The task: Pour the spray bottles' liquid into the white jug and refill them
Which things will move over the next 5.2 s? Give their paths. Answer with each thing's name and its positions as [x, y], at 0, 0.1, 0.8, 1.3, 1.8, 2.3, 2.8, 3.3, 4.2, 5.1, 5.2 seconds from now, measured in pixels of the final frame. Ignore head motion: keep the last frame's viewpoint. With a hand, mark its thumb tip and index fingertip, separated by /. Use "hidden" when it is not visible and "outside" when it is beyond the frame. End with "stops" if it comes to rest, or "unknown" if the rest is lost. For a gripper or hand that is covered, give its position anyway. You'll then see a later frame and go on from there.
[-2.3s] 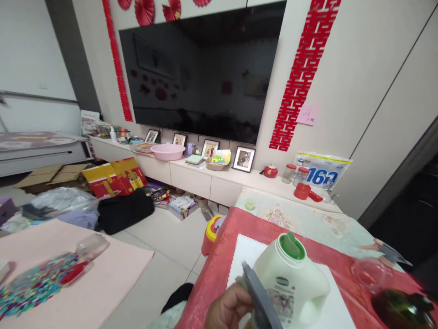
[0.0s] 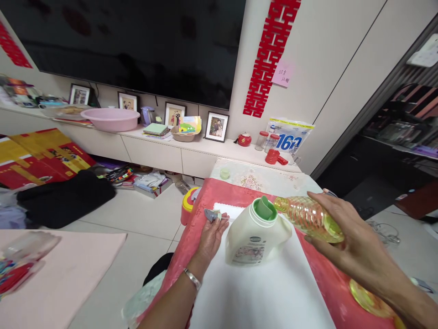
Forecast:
ribbed yellow spray bottle: [311, 218] [310, 215] [304, 206] [308, 202] [314, 196] [315, 191] [308, 190] [297, 192] [291, 191] [275, 293] [274, 302]
grey trigger spray head with tube: [213, 216] [213, 216] [214, 216] [214, 216] [214, 215] [214, 215] [214, 215] [214, 216] [214, 215] [187, 218] [180, 223]
left hand: [220, 217]/[219, 214] [220, 216]/[219, 215] [221, 217]/[219, 214] [220, 217]/[219, 214] [220, 218]/[219, 215] [221, 218]/[219, 214] [221, 217]/[219, 214] [221, 218]/[219, 214] [221, 218]/[219, 215] [191, 218]/[189, 221] [184, 224]/[184, 224]
right hand: [313, 228]/[310, 195] [312, 225]/[307, 194] [317, 215]/[299, 187] [327, 211]/[306, 181] [335, 204]/[311, 176] [338, 197]/[315, 172] [335, 192]/[306, 174] [318, 193]/[291, 178] [312, 195]/[283, 186] unknown

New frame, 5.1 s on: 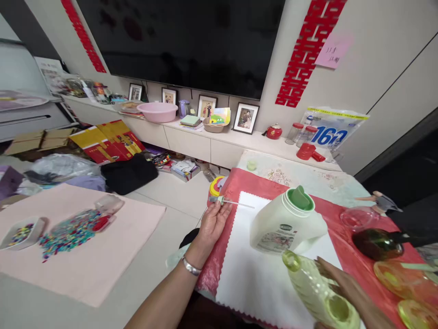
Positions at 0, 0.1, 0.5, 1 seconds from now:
ribbed yellow spray bottle: [303, 281] [300, 289] [281, 268] [271, 271]
grey trigger spray head with tube: [218, 199] [212, 202] [210, 209] [236, 228]
left hand: [221, 199]/[219, 201] [216, 203]/[216, 203] [214, 214]/[216, 213] [242, 240]/[247, 233]

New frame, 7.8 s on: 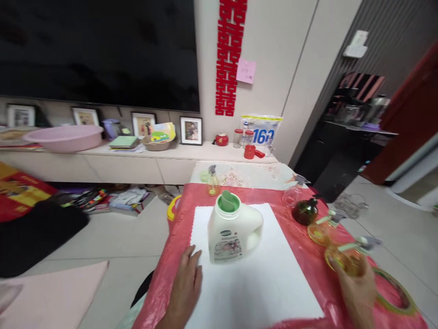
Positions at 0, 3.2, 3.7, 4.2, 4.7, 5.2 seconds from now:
ribbed yellow spray bottle: hidden hidden hidden [289, 234] [262, 198] [257, 194]
grey and pale green spray head with tube: hidden hidden [128, 238] [189, 241] [189, 245] [189, 245]
left hand: [196, 265]/[200, 252] [170, 216]/[192, 214] [136, 258]/[153, 230] [192, 250]/[192, 244] stops

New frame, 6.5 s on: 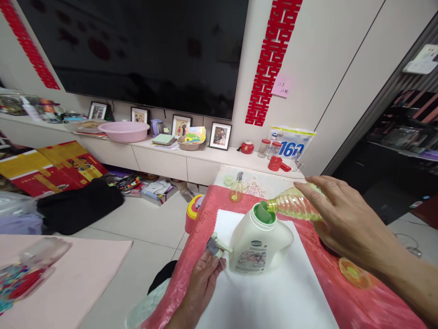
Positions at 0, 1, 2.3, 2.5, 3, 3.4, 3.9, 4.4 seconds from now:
ribbed yellow spray bottle: [298, 203] [293, 196] [292, 200] [319, 225] [273, 297] [259, 299] [268, 305] [257, 305]
grey and pale green spray head with tube: [216, 246] [215, 247] [215, 246] [209, 241] [190, 224] [203, 233] [190, 231] [205, 242]
left hand: [218, 255]/[216, 250] [218, 255]/[216, 248] [218, 255]/[217, 249] [213, 252]/[211, 245] [197, 238]/[195, 234] [212, 253]/[207, 246] [199, 246]/[191, 248] [215, 259]/[209, 250]
right hand: [326, 209]/[300, 186] [320, 193]/[294, 180] [319, 204]/[292, 185] [322, 237]/[317, 201] [284, 305]/[273, 269] [268, 312]/[259, 271] [275, 313]/[269, 274] [263, 320]/[260, 276]

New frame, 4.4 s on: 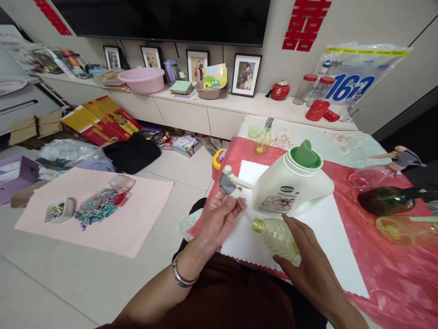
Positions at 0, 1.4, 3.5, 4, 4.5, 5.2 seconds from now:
ribbed yellow spray bottle: [278, 238] [264, 246] hidden hidden [391, 190] [280, 147]
grey and pale green spray head with tube: [229, 183] [242, 198] [268, 222] [290, 240] outside [290, 132]
left hand: [239, 198]/[233, 190] [250, 209]/[258, 203] [271, 260]/[270, 223] [284, 265]/[285, 233] [238, 194]/[245, 186] [237, 198]/[245, 186]
right hand: [282, 248]/[284, 218] [278, 251]/[266, 222] unknown

